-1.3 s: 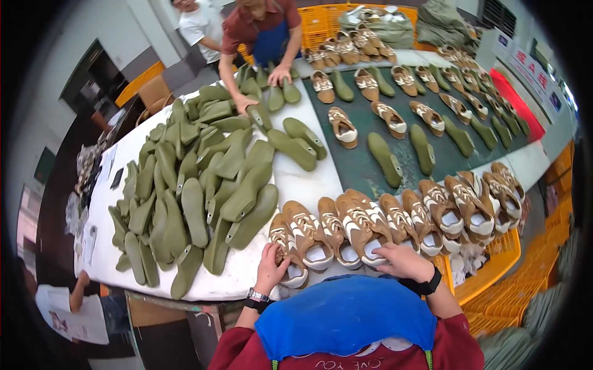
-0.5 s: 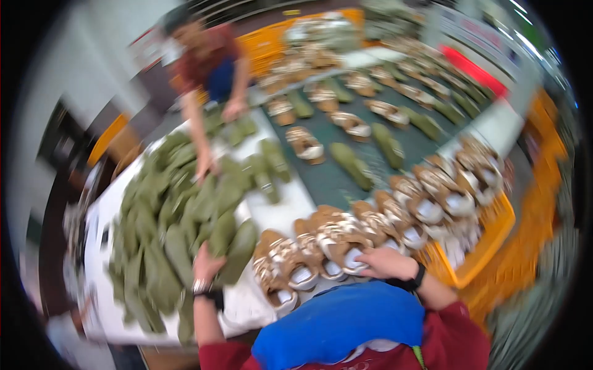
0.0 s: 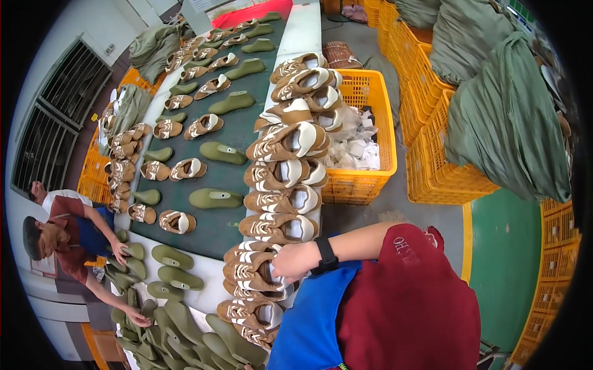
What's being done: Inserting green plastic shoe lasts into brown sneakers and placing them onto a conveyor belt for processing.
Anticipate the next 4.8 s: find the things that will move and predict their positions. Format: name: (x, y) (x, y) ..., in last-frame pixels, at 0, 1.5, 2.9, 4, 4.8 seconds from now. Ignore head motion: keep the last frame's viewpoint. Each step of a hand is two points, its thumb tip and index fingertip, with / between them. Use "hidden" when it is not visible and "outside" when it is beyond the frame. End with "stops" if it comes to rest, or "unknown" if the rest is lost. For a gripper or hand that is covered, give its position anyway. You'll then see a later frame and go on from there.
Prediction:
green plastic shoe last: (172, 257) (172, 257) (166, 263) (196, 242) (199, 243)
left hand: (239, 358)/(224, 359) (233, 346)/(232, 348) (245, 347)/(244, 356) (236, 347)/(238, 357) (235, 349)/(234, 356)
right hand: (292, 281)/(284, 274) (293, 279)/(285, 272) (182, 261)/(178, 258) (221, 246)/(201, 242) (258, 262)/(244, 267)

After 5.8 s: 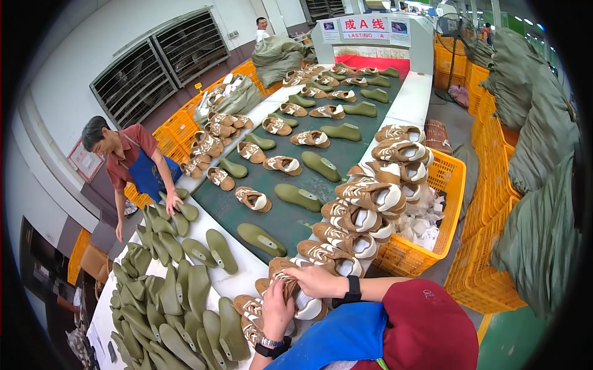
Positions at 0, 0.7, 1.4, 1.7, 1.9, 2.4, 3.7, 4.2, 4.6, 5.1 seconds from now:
brown sneaker with white laces: (296, 289) (272, 298) (264, 316) (262, 317) (264, 312) (259, 300) (262, 306) (266, 298) stops
left hand: (292, 298)/(283, 282) (251, 292)/(238, 285) (252, 305)/(240, 296) (250, 305)/(241, 295) (251, 302)/(242, 293) (264, 311)/(254, 301) (233, 342)/(221, 345) (230, 340)/(224, 347) (228, 334)/(222, 341) (234, 319)/(226, 325)
right hand: (299, 281)/(285, 272) (271, 287)/(265, 273) (274, 296)/(269, 279) (274, 296)/(269, 280) (275, 296)/(265, 278) (294, 316)/(278, 303) (289, 317)/(283, 307) (286, 317)/(279, 306) (285, 317)/(277, 307) (292, 281)/(275, 277)

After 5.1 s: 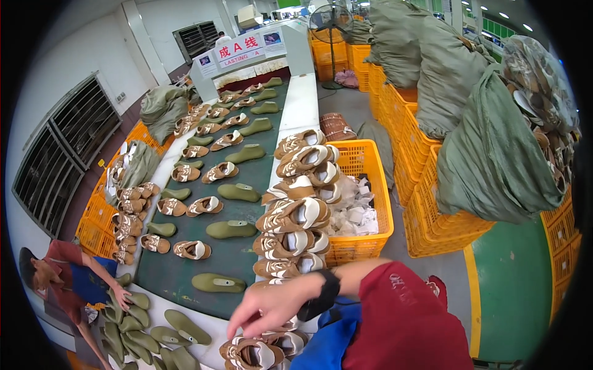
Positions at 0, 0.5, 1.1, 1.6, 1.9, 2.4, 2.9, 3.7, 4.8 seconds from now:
green plastic shoe last: (219, 283) (219, 283) (219, 283) (219, 283) (219, 283) (219, 283) (219, 283) (202, 275) (218, 273)
brown sneaker with white laces: (250, 353) (250, 353) (250, 353) (250, 353) (250, 353) (242, 356) (208, 324) (180, 289) (180, 289)
right hand: (253, 338)/(236, 340) outside unknown

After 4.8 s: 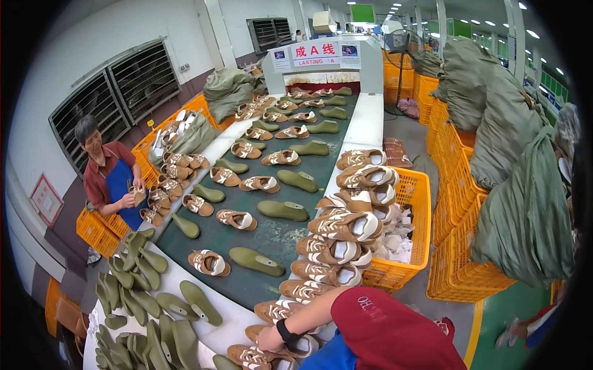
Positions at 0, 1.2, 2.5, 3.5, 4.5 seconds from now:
green plastic shoe last: (200, 302) (197, 305) (215, 302) stops
right hand: (273, 349)/(268, 347) (207, 322)/(198, 312) (227, 308)/(220, 307) stops

